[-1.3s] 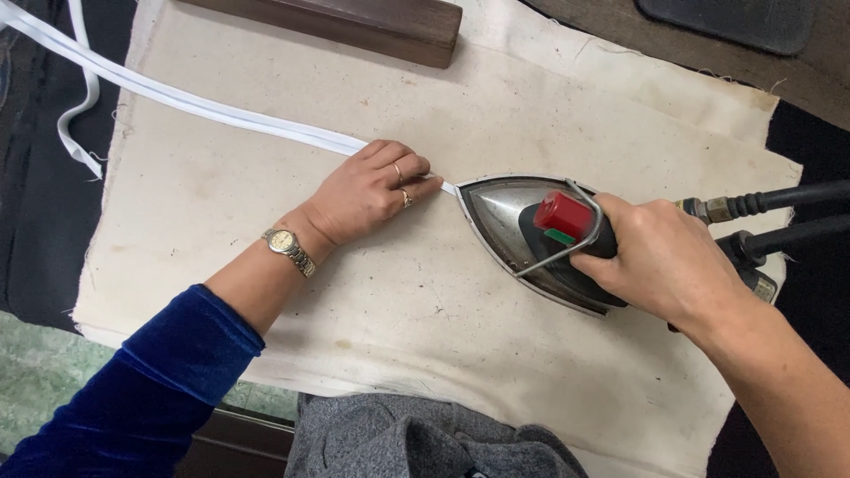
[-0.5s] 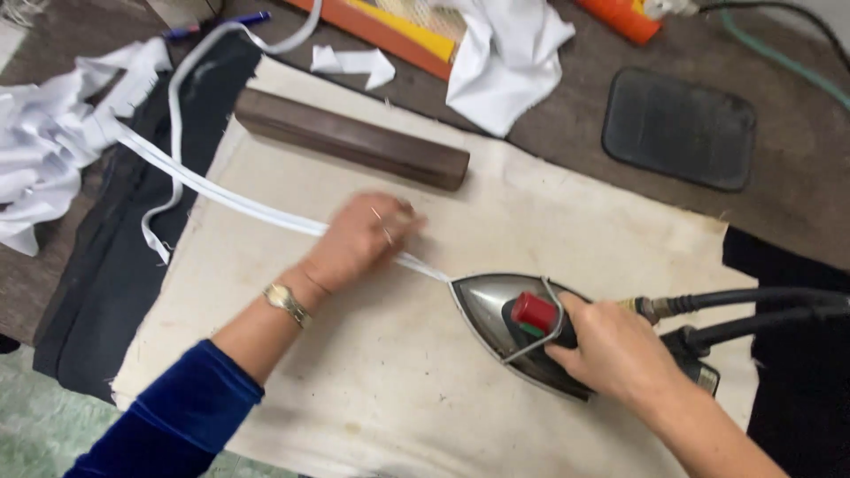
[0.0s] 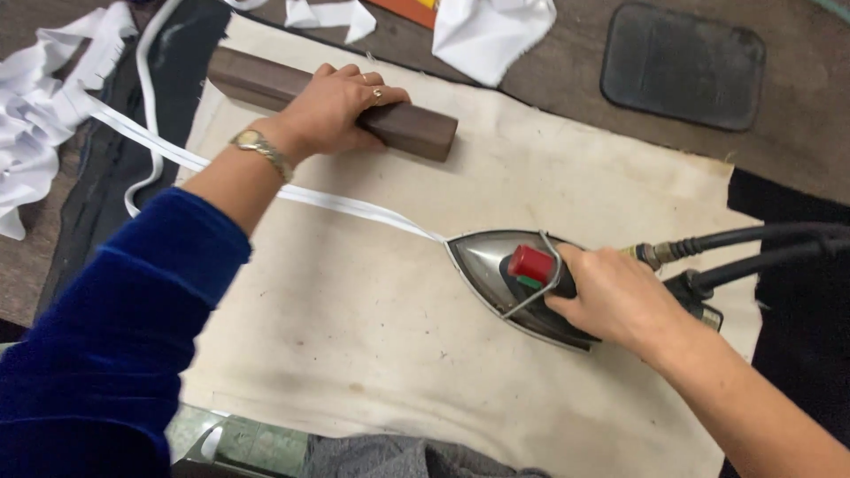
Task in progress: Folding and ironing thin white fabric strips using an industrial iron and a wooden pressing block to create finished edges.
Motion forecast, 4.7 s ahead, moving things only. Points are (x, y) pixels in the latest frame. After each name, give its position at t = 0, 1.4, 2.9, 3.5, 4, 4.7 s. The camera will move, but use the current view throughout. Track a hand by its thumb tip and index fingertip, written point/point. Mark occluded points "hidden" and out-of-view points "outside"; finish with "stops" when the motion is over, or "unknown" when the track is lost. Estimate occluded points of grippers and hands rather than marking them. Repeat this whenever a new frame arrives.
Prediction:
industrial steam iron with red knob: (564, 289) (605, 311) (685, 371) (720, 364) (663, 240) (674, 236)
dark wooden pressing block: (332, 105) (367, 177) (425, 215) (431, 220) (461, 235) (296, 104)
thin folded white fabric strip: (299, 195) (299, 195) (299, 195) (299, 195) (299, 195) (348, 207)
left hand: (378, 149)/(404, 105) (415, 233)/(451, 201) (484, 273)/(525, 243) (498, 282)/(539, 249) (520, 285)/(565, 261) (367, 176)/(378, 162)
right hand: (554, 304)/(564, 278) (598, 330)/(611, 322) (677, 396)/(689, 380) (715, 350)/(723, 343) (646, 217)/(673, 214) (579, 308)/(580, 298)

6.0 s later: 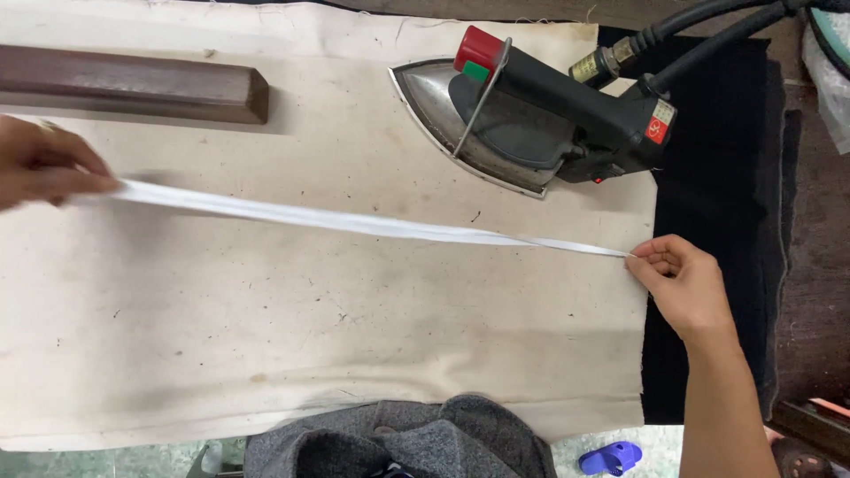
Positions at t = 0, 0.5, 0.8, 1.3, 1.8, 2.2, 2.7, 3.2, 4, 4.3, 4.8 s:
thin folded white fabric strip: (339, 222) (331, 184) (329, 184) (334, 184) stops
left hand: (107, 183)/(110, 185) (62, 128)/(38, 98) (346, 183)/(351, 177) (432, 207)/(434, 192) (439, 207)/(440, 195) (443, 220)/(438, 218) (444, 216)/(449, 213) (443, 237)/(444, 224) (443, 234)/(455, 215) (445, 243)/(454, 224) (453, 245)/(468, 216)
right hand: (630, 261)/(633, 259) (638, 257)/(636, 240) (562, 236)/(547, 217) (527, 244)/(514, 220) stops

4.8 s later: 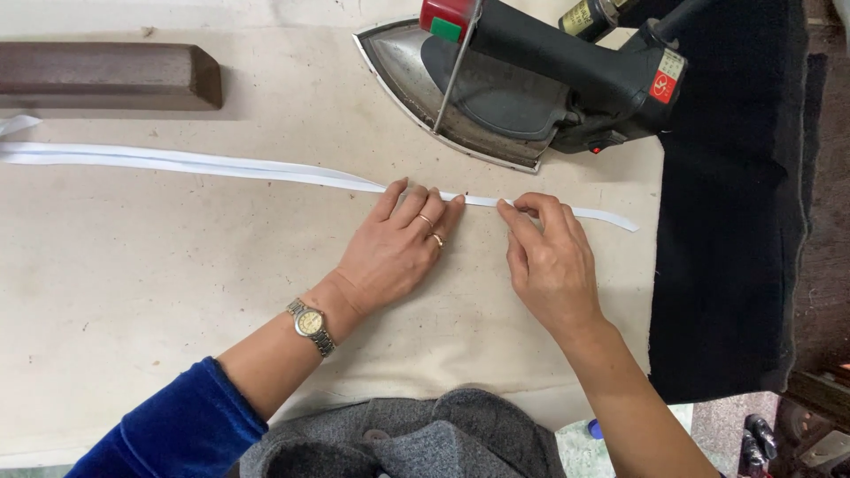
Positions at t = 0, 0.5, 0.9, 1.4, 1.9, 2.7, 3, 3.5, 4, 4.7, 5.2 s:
industrial steam iron with red knob: (514, 86) (514, 86) (510, 84) (621, 108) (627, 142) (611, 144) (608, 145) (602, 145) (583, 146) (571, 149) (571, 148)
thin folded white fabric strip: (309, 174) (306, 174) (293, 174) (285, 176) (289, 173) (288, 174) (291, 175) (292, 176) (289, 177) stops
left hand: (440, 236)/(454, 202) (435, 232)/(457, 197) (438, 236)/(456, 195) (435, 234)/(452, 195) (437, 235)/(454, 194) (427, 227)/(439, 200) (396, 198)/(419, 182) (397, 200)/(410, 193) (382, 195)/(400, 186) (379, 196)/(393, 187) (364, 198)/(381, 185)
right hand: (518, 232)/(503, 208) (578, 134)/(571, 109) (479, 71)/(477, 59) (610, 112)/(620, 112) (627, 161)/(638, 152) (602, 159)/(615, 154) (599, 158)/(610, 155) (592, 158)/(606, 155) (570, 160)/(585, 155) (554, 163)/(569, 156) (548, 163)/(564, 154)

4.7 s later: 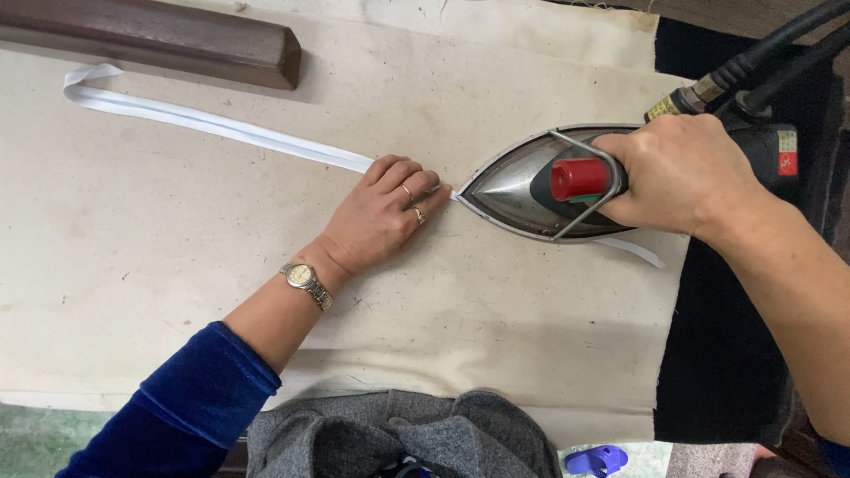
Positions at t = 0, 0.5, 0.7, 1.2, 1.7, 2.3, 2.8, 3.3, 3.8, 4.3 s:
industrial steam iron with red knob: (616, 179) (616, 179) (614, 179) (601, 177) (594, 176) (585, 174) (571, 171) (564, 168) (550, 168) (547, 168)
left hand: (435, 194)/(450, 188) (420, 194)/(439, 184) (422, 193)/(439, 184) (408, 188)/(431, 178) (401, 192)/(421, 180) (393, 196)/(409, 181) (378, 192)/(396, 177) (374, 191)/(389, 177) (355, 180)/(373, 165) (346, 180)/(362, 164)
right hand: (604, 189)/(619, 185) (598, 188)/(614, 183) (596, 187)/(614, 183) (582, 186)/(603, 182) (582, 186)/(601, 183) (571, 181)/(593, 179) (562, 179)/(582, 176) (554, 180)/(574, 173) (546, 177)/(559, 173) (539, 176)/(554, 170)

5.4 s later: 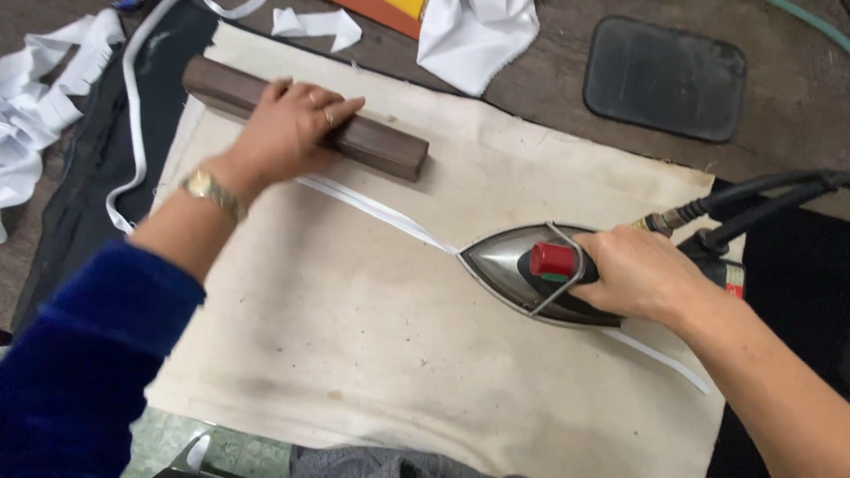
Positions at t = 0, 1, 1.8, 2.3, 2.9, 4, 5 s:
industrial steam iron with red knob: (591, 275) (597, 280) (660, 301) (698, 312) (742, 324) (718, 287) (718, 287)
dark wooden pressing block: (307, 118) (362, 174) (411, 206) (439, 226) (456, 235) (428, 192) (360, 131)
thin folded white fabric strip: (412, 228) (412, 228) (412, 228) (412, 228) (412, 228) (412, 228) (441, 251)
left hand: (334, 160)/(363, 105) (384, 226)/(423, 188) (441, 253)/(471, 223) (467, 271)/(502, 238) (480, 280)/(520, 248) (454, 240)/(489, 209) (324, 193)/(325, 177)
right hand: (574, 289)/(594, 286) (579, 292)/(598, 297) (651, 314)/(662, 317) (674, 332)/(703, 327) (726, 338)/(743, 337) (709, 362)/(705, 364) (659, 373)/(665, 367)

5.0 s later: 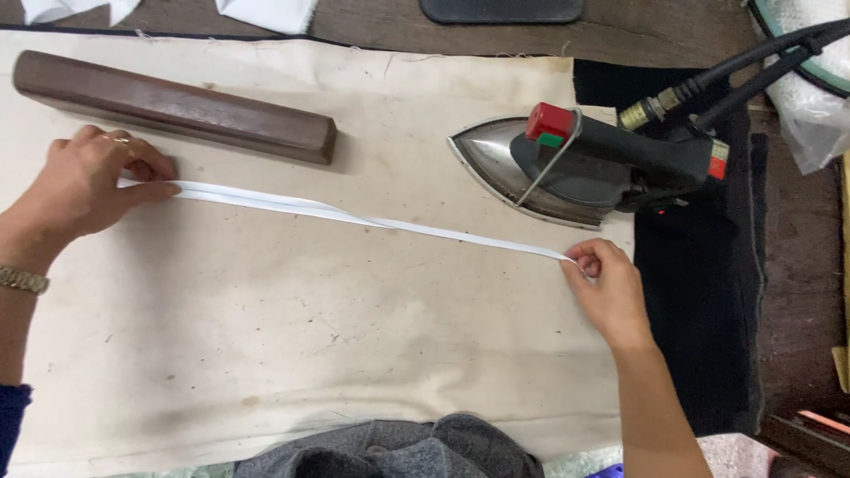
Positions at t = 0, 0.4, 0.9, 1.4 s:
thin folded white fabric strip: (339, 215) (423, 238) (448, 236) (444, 216)
left hand: (171, 191)/(167, 172) (272, 197)/(276, 194) (296, 207)/(298, 197) (279, 168)/(253, 153)
right hand: (566, 265)/(569, 258) (654, 280)/(659, 277) (603, 267)/(596, 246) (516, 260)/(507, 233)

